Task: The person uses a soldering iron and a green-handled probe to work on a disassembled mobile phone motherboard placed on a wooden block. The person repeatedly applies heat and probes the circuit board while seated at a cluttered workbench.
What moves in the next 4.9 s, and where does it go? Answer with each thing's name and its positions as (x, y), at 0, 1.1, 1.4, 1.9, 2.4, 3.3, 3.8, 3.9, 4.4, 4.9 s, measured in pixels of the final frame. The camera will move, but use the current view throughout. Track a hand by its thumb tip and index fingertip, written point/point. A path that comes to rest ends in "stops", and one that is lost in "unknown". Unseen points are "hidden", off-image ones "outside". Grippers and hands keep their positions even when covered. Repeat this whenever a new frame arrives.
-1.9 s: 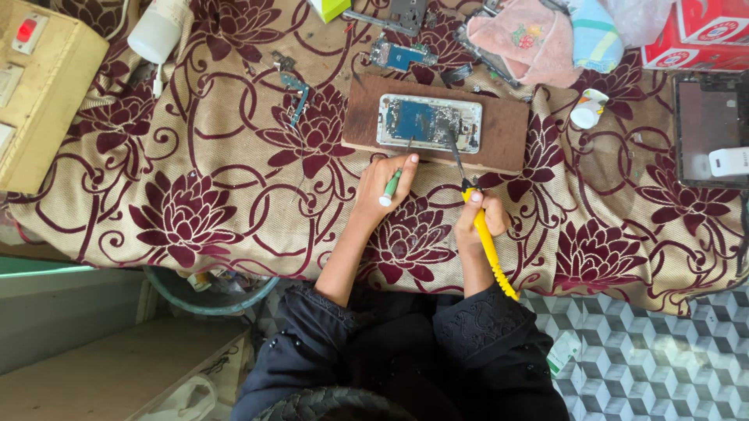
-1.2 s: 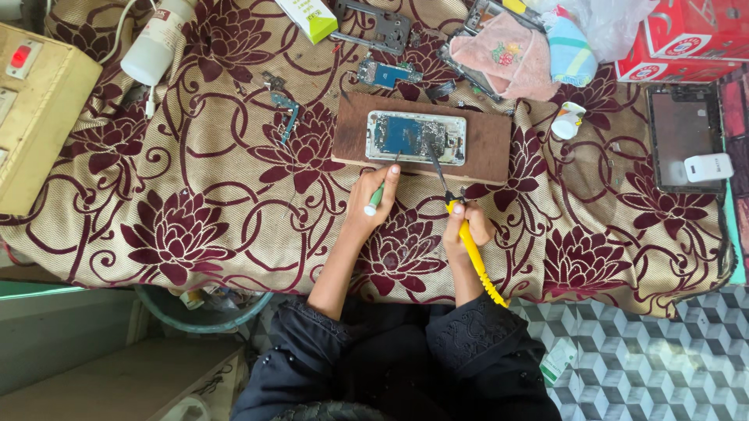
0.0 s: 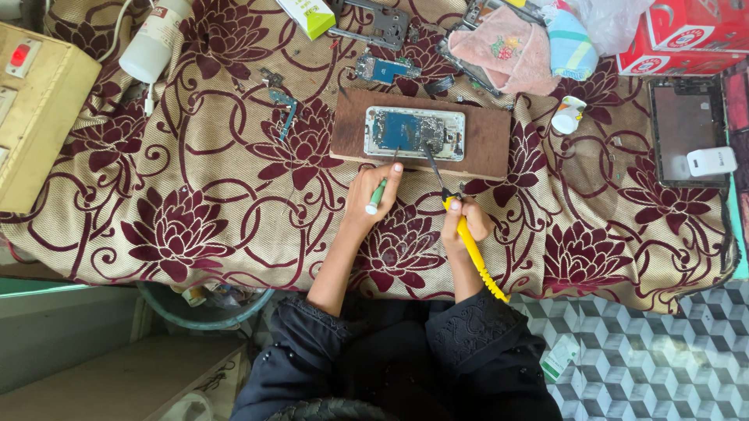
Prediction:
left hand: (399, 164)/(387, 193) (384, 166)/(390, 171) (384, 166)/(390, 176) (378, 170)/(387, 180) (381, 166)/(387, 179) stops

